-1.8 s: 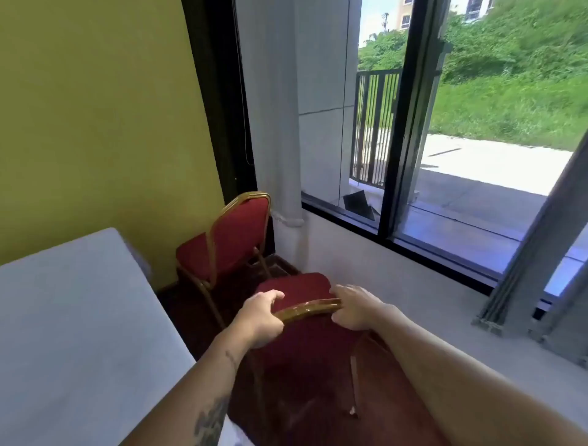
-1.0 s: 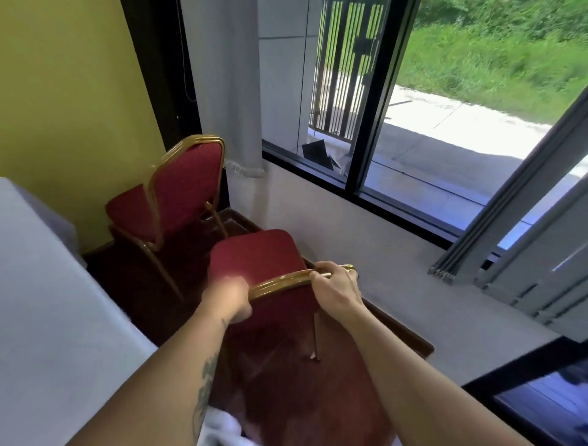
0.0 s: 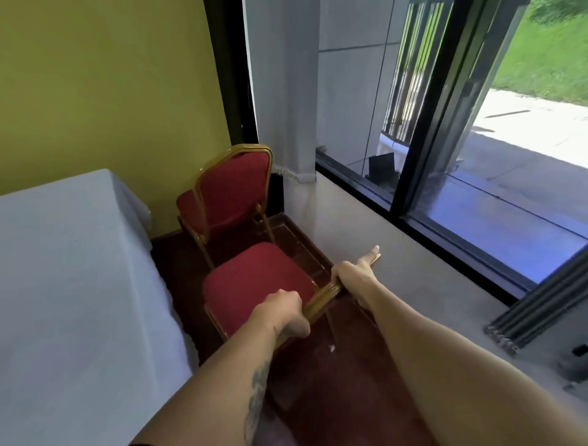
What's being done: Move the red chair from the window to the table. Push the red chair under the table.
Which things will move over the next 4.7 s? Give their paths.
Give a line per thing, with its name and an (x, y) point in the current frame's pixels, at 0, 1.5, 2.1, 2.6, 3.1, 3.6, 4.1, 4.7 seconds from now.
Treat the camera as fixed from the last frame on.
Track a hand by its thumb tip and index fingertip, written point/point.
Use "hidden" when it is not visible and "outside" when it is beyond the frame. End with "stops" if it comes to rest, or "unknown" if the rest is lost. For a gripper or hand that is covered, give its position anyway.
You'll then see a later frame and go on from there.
red chair with gold frame: (276, 303) (275, 312) (246, 309) (226, 287) (211, 293) (169, 239) stops
red chair with gold frame: (228, 198) (228, 198) (228, 198) (228, 198) (228, 198) (228, 198) (243, 158) (238, 155)
left hand: (303, 330)/(299, 323) (339, 304)/(325, 302) (310, 274)/(296, 276) (283, 249)/(272, 255) (267, 251)/(247, 258) (241, 211)/(220, 224) (229, 162)/(222, 159) (221, 169)/(218, 171)
right hand: (333, 277)/(380, 248) (324, 244)/(324, 238) (286, 227)/(277, 216) (250, 210)/(251, 201) (229, 216)/(228, 218) (231, 184)/(229, 186) (254, 150)/(250, 141) (256, 157)/(248, 153)

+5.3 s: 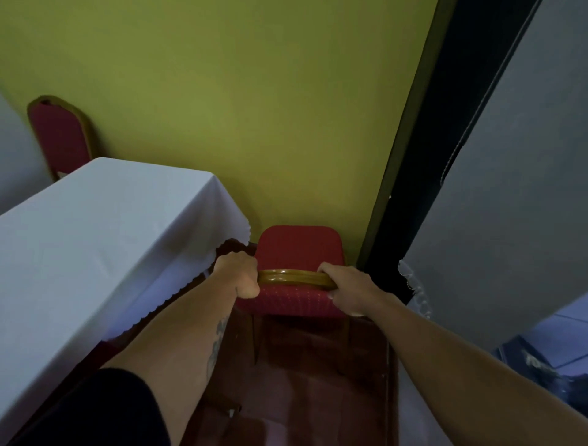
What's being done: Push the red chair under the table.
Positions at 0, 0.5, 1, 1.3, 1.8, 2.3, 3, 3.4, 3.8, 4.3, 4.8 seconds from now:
red chair with gold frame: (296, 276) (309, 284) (310, 294) (302, 297) (285, 310) (244, 305) (223, 303) (207, 293) (198, 289) (196, 286) (189, 280)
left hand: (247, 288)/(247, 285) (269, 291)/(267, 290) (256, 328)/(256, 318) (256, 356)/(260, 350) (272, 387)/(275, 371) (263, 365)/(262, 353) (253, 321)/(249, 316) (228, 315)/(229, 297) (213, 306)/(217, 284) (213, 300)/(212, 292) (158, 380)/(154, 399)
right hand: (328, 291)/(315, 282) (355, 294)/(343, 284) (366, 315)/(370, 303) (333, 309)/(361, 314) (340, 317)/(350, 316) (303, 277)/(308, 278) (272, 245)/(276, 246) (248, 237)/(252, 238) (236, 231)/(239, 234) (231, 224)/(234, 230) (194, 315)/(205, 305)

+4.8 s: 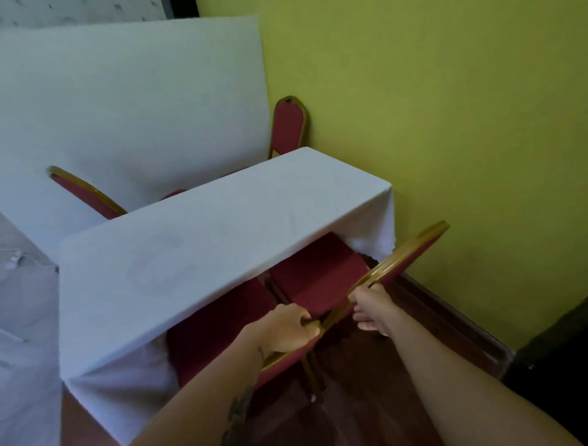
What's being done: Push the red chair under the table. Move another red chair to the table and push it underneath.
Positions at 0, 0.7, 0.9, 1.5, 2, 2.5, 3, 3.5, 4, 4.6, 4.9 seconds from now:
red chair with gold frame: (92, 198) (92, 198) (92, 198) (92, 198) (92, 198) (93, 185) (97, 185) (91, 188) (86, 184) (84, 174) (82, 175)
left hand: (316, 328)/(307, 340) outside/(4, 290) outside outside outside/(12, 172) (33, 173)/(50, 166) (59, 179)/(69, 178) (48, 180)/(57, 179) (51, 171)/(60, 171) (63, 150)/(88, 143) (66, 155)/(80, 153)
right hand: (349, 296)/(358, 293) (100, 277)/(114, 262) (65, 253)/(78, 240) (61, 189)/(70, 182) (57, 184)/(71, 177) (69, 184)/(75, 184) (72, 188)/(73, 184) (62, 194)/(66, 193) (52, 187)/(53, 187) (53, 180)/(58, 180) (52, 180)/(55, 180)

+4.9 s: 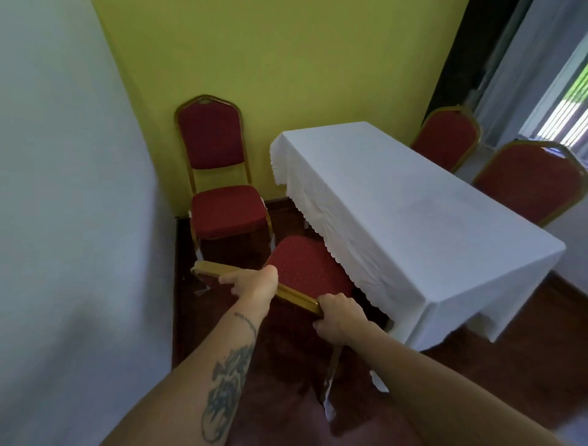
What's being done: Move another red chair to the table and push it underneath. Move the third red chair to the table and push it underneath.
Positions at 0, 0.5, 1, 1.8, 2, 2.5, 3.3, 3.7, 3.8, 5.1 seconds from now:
red chair with gold frame: (296, 285) (300, 295) (299, 285) (308, 261) (299, 257) (322, 258) stops
red chair with gold frame: (221, 184) (221, 184) (221, 184) (221, 184) (221, 184) (221, 184) (221, 184) (221, 184) (219, 164) (217, 186)
left hand: (272, 275)/(223, 283) (268, 265)/(239, 260) (261, 245)/(227, 234) (294, 203)/(273, 192) (297, 199)/(282, 196) (221, 147)/(222, 145) (173, 92)/(177, 96) (175, 96)/(174, 94) (175, 99)/(172, 96) (160, 132)/(161, 125)
right hand: (313, 323)/(318, 313) (303, 323)/(308, 311) (281, 303)/(290, 290) (304, 252)/(309, 236) (292, 242)/(303, 228) (246, 166)/(253, 163) (207, 107)/(211, 103) (197, 98)/(201, 99) (194, 99)/(199, 100) (164, 120)/(177, 111)

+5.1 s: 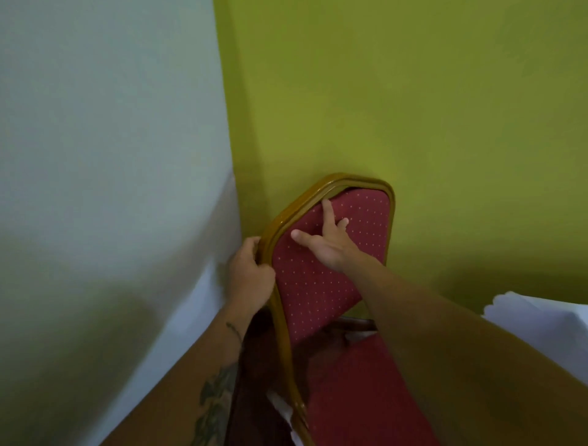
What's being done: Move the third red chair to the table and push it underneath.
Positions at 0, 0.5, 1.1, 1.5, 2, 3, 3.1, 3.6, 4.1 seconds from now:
red chair with gold frame: (340, 322) (336, 347) (357, 389) outside outside outside outside outside outside
left hand: (270, 259)/(277, 243) (210, 257)/(221, 264) (291, 270)/(281, 257) (321, 348)/(313, 311) outside outside outside outside outside
right hand: (289, 229)/(326, 198) (228, 278)/(298, 239) (206, 343)/(293, 289) outside/(341, 374) outside outside outside unknown

